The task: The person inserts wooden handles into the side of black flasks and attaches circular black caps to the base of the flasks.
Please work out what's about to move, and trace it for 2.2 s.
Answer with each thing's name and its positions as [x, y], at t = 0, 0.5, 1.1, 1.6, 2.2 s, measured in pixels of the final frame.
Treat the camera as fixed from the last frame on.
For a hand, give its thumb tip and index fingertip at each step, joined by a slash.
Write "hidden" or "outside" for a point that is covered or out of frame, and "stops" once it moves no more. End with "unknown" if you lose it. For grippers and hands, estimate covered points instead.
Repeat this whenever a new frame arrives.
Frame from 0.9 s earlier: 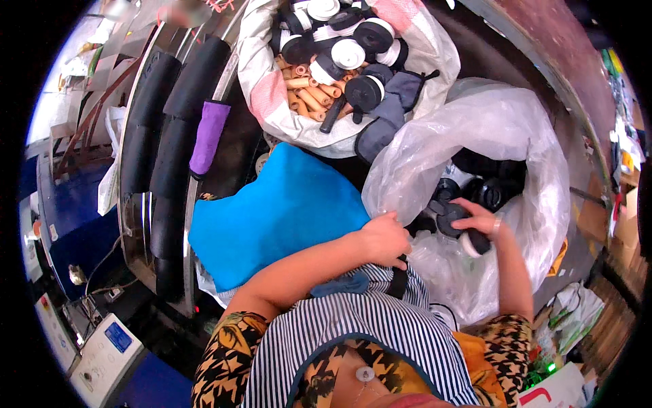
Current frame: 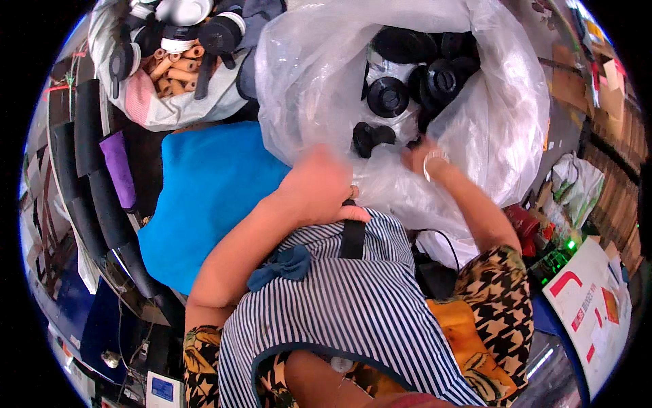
large translucent plastic bag of black caps: [405, 107] [402, 124] [411, 122] [407, 119] [405, 117]
left hand: [364, 219]/[344, 194] [383, 196]/[413, 157] [365, 214]/[373, 211] [364, 212]/[379, 209] [366, 204]/[380, 198]
right hand: [406, 156]/[408, 154] [432, 200]/[432, 198] [410, 139]/[412, 132] [434, 169]/[439, 168] [405, 169]/[408, 144]

